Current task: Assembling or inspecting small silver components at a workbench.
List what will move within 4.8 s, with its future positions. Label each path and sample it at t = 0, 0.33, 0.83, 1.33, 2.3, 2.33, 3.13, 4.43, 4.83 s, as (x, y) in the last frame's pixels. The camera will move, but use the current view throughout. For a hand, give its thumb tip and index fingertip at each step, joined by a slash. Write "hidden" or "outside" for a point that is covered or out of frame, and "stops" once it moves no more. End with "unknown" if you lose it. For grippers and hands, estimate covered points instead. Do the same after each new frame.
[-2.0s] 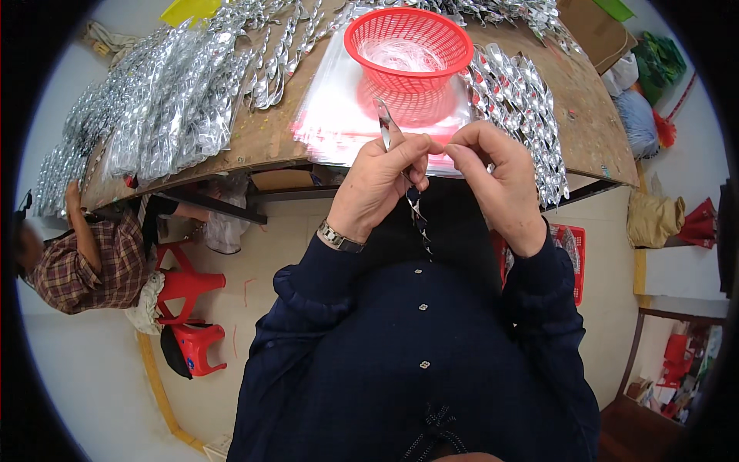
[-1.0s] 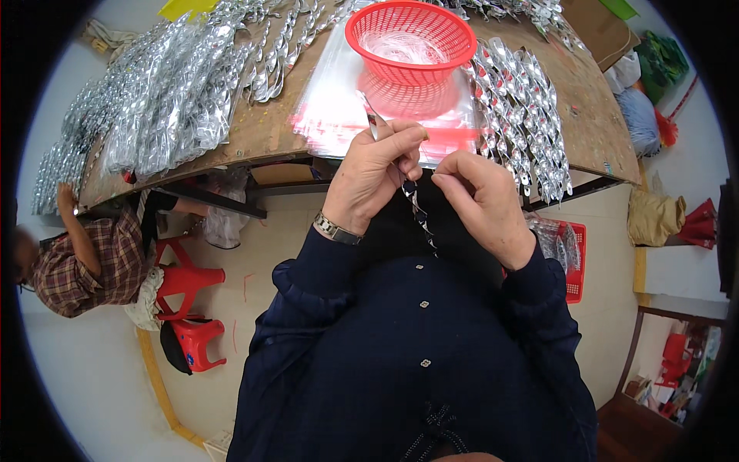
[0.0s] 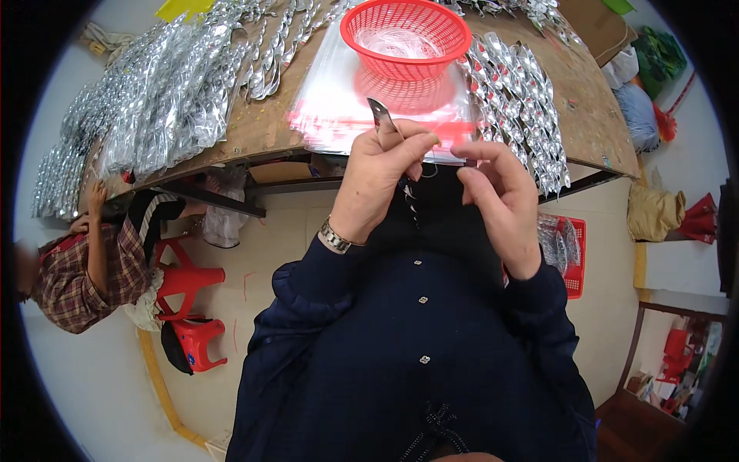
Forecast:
twisted silver spiral strip: (405, 182) (409, 168) (411, 177) (418, 156) (437, 159) (437, 160) (450, 159) (458, 176) (454, 174)
thin clear string: (441, 164) (443, 166) (476, 169) (460, 176) (449, 160) (449, 160) (459, 162) (469, 183) (462, 186)
left hand: (424, 137)/(428, 134) (440, 151)/(445, 150) (433, 146)/(441, 136) (423, 134)/(439, 125) (437, 152)/(450, 155) (438, 152)/(451, 154) (447, 164)/(458, 154) (451, 163)/(464, 156) (450, 166)/(454, 163)
right hand: (463, 173)/(460, 157) (452, 144)/(449, 141) (484, 134)/(476, 134) (476, 148)/(471, 126) (463, 154)/(464, 119) (463, 154)/(465, 119) (472, 151)/(473, 121) (484, 167)/(487, 164) (467, 173)/(472, 167)

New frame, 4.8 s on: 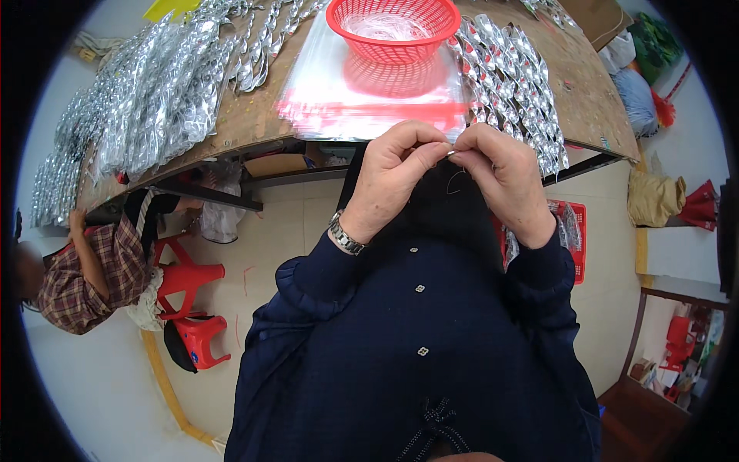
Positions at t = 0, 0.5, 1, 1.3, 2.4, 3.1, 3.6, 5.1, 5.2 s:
twisted silver spiral strip: (446, 156) (432, 160) (410, 161) (404, 161) hidden hidden hidden hidden hidden
thin clear string: (455, 167) (436, 174) (420, 167) (423, 172) (488, 145) (440, 157) (442, 156) (444, 144) (444, 144)
left hand: (442, 148)/(445, 145) (429, 150)/(425, 150) (364, 105)/(376, 110) (344, 93)/(357, 96) (457, 137)/(454, 130) (422, 109)/(434, 103) (432, 121)/(439, 108) (434, 130)/(441, 130) (434, 130)/(441, 129)
right hand: (460, 155)/(465, 148) (446, 160)/(446, 150) (457, 190)/(447, 186) (474, 205)/(463, 205) (514, 171)/(510, 171) (466, 142)/(459, 115) (448, 144)/(441, 137) (449, 150)/(441, 117) (448, 150)/(440, 117)

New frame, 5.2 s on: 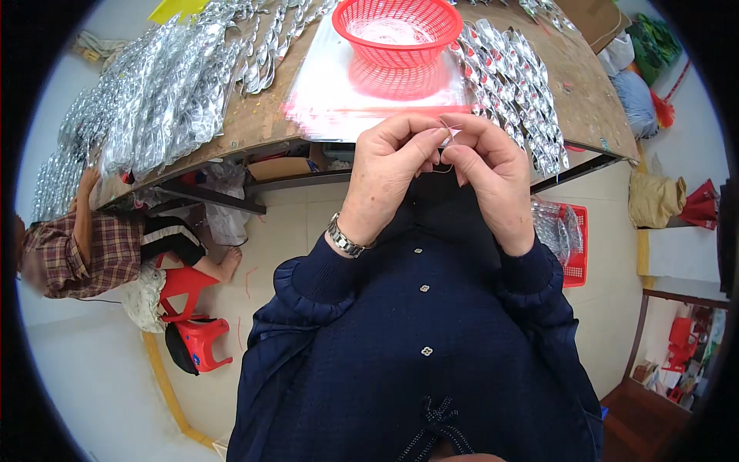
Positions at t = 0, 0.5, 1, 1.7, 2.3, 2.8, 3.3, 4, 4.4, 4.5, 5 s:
thin clear string: (448, 144) (450, 145) (452, 147) (453, 145) (455, 136) (455, 139) (459, 145) stops
left hand: (438, 130)/(445, 130) (442, 134)/(449, 129) (444, 136)/(449, 131) (443, 138)/(448, 134) (436, 130)/(444, 131) (443, 141)/(447, 137) (451, 150)/(458, 146) (451, 147)/(459, 148) (452, 155)/(459, 156) (454, 155)/(462, 155) (451, 155)/(456, 159)
right hand: (451, 150)/(443, 118) (451, 151)/(444, 118) (448, 155)/(443, 121) (448, 156)/(444, 121) (473, 143)/(463, 115) (470, 139)/(463, 131) (472, 136)/(465, 139) (478, 139)/(464, 120) (470, 139)/(470, 139) (470, 140)/(470, 139) (484, 133)/(469, 127)

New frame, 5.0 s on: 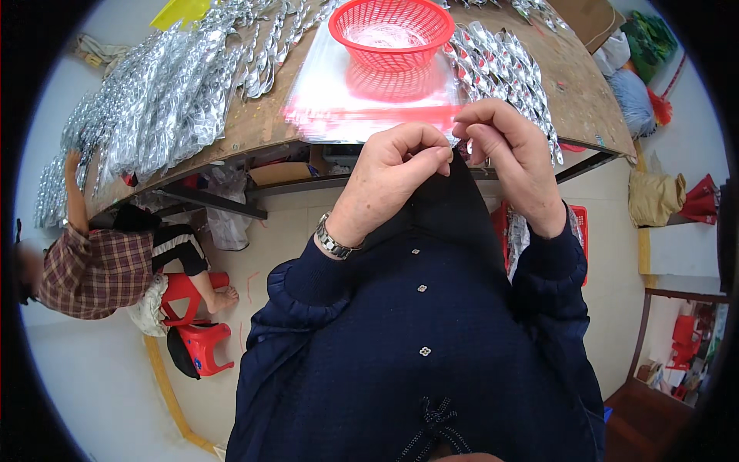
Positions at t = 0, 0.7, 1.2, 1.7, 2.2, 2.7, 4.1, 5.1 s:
thin clear string: (455, 144) (453, 147) (462, 137) (455, 127) (458, 113) (443, 122) (452, 138) (450, 137)
left hand: (443, 152)/(449, 156) (446, 153)/(451, 156) (446, 144)/(455, 144) (435, 135)/(443, 133) (427, 120)/(432, 116) (432, 129)/(440, 125) (441, 143)/(450, 148) (438, 143)/(446, 147)
right hand: (475, 130)/(460, 124) (468, 147)/(465, 138) (483, 126)/(482, 124) (488, 113)/(485, 118) (472, 120)/(470, 124) (458, 145)/(461, 143) (467, 136)/(464, 135) (469, 132)/(466, 127)

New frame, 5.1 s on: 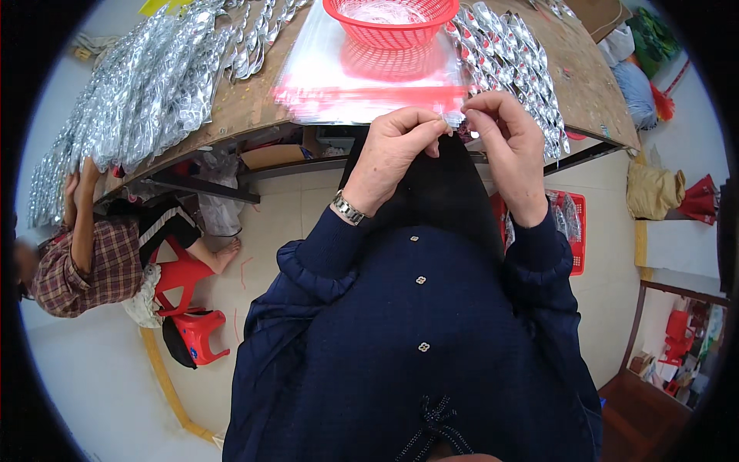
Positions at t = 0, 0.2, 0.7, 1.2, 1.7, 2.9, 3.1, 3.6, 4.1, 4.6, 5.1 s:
thin clear string: (454, 119) (447, 121) (445, 121) (445, 123) (445, 123) (445, 125) (445, 124) (447, 124) (455, 131) (470, 136) (492, 135)
right hand: (474, 115)/(471, 109) (463, 127)/(463, 122) (458, 128)/(460, 123) (456, 128)/(460, 127) (457, 127)/(459, 123) (454, 127)/(448, 126) (460, 122)/(446, 124) (461, 121)/(446, 119) (471, 119)/(462, 121) (525, 99)/(516, 107) (572, 87)/(566, 96)

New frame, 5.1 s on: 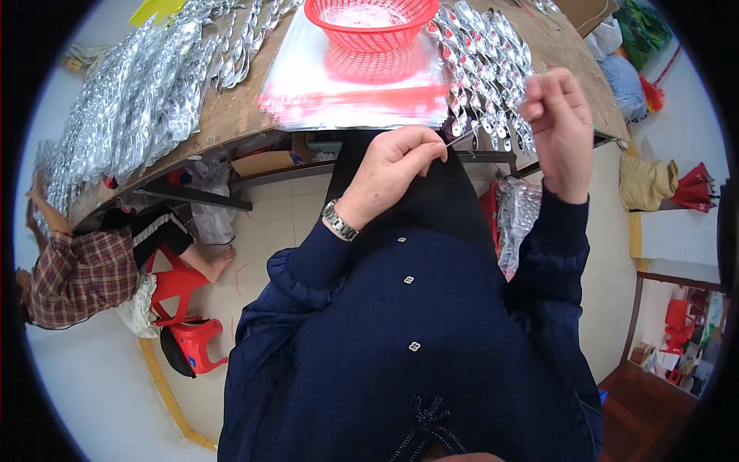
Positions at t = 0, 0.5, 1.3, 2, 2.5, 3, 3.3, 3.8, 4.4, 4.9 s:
twisted silver spiral strip: hidden hidden hidden hidden hidden (403, 157) (403, 152) (404, 143) (486, 100) (495, 74)
thin clear string: (473, 133) (475, 116) (469, 84) (476, 83) (450, 101) (454, 100) (455, 104) (427, 108) outside hidden
left hand: (436, 147)/(442, 156) (439, 142)/(445, 149) (448, 93)/(460, 100) (438, 103)/(448, 107) (438, 101)/(448, 105) (427, 110)/(436, 113) (429, 118)/(440, 120) (411, 95)/(426, 98) outside (442, 80)/(441, 63)
right hand: (553, 80)/(547, 89) (527, 62)/(522, 72) (487, 55)/(482, 63) (523, 42)/(520, 52) (466, 95)/(464, 87) (486, 93)/(487, 90) (485, 92)/(486, 91) (464, 123)/(459, 109) (488, 146)/(489, 149) (491, 73)/(496, 83)

